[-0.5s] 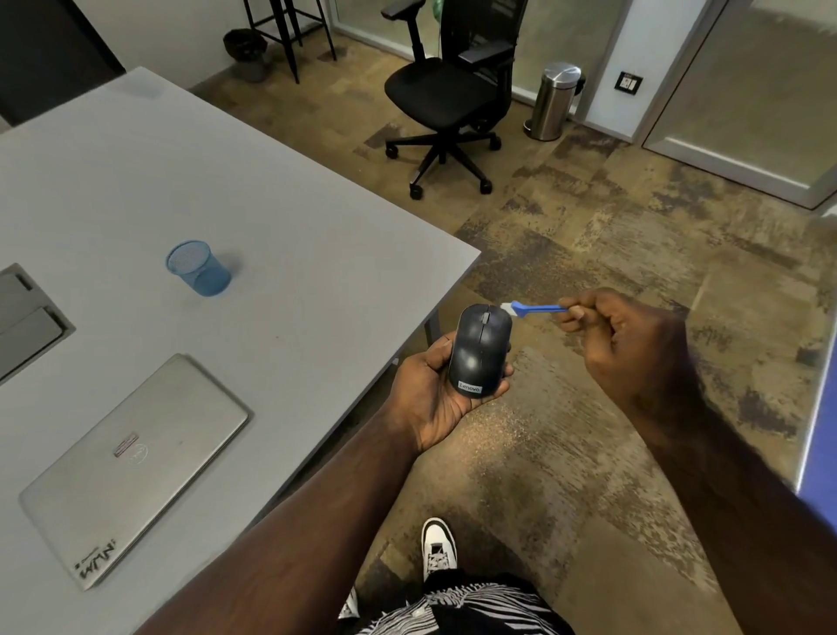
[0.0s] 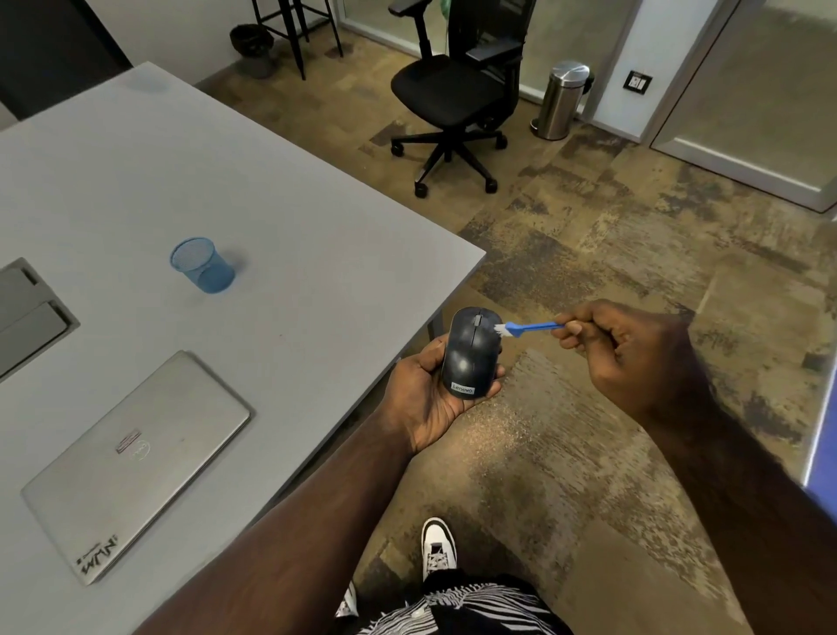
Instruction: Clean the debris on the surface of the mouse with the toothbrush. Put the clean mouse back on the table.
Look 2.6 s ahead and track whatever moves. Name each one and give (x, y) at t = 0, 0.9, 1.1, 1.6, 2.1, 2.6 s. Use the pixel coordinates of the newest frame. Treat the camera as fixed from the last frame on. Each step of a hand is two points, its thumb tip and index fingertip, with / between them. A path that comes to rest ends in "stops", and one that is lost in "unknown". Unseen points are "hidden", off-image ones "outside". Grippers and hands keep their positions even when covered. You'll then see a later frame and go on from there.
black computer mouse: (471, 352) (300, 332) (280, 326) (276, 331) (279, 337) (269, 335)
blue toothbrush with white bristles: (532, 327) (315, 293) (289, 292) (276, 307) (281, 317) (261, 292)
left hand: (454, 348)/(480, 337) (287, 337)/(298, 335) (269, 332)/(279, 328) (267, 336)/(274, 338) (270, 341)/(274, 344) (204, 358)/(193, 348)
right hand: (583, 317)/(565, 307) (339, 305)/(331, 308) (314, 301)/(305, 306) (295, 311)/(294, 314) (300, 320)/(296, 324) (272, 285)/(276, 284)

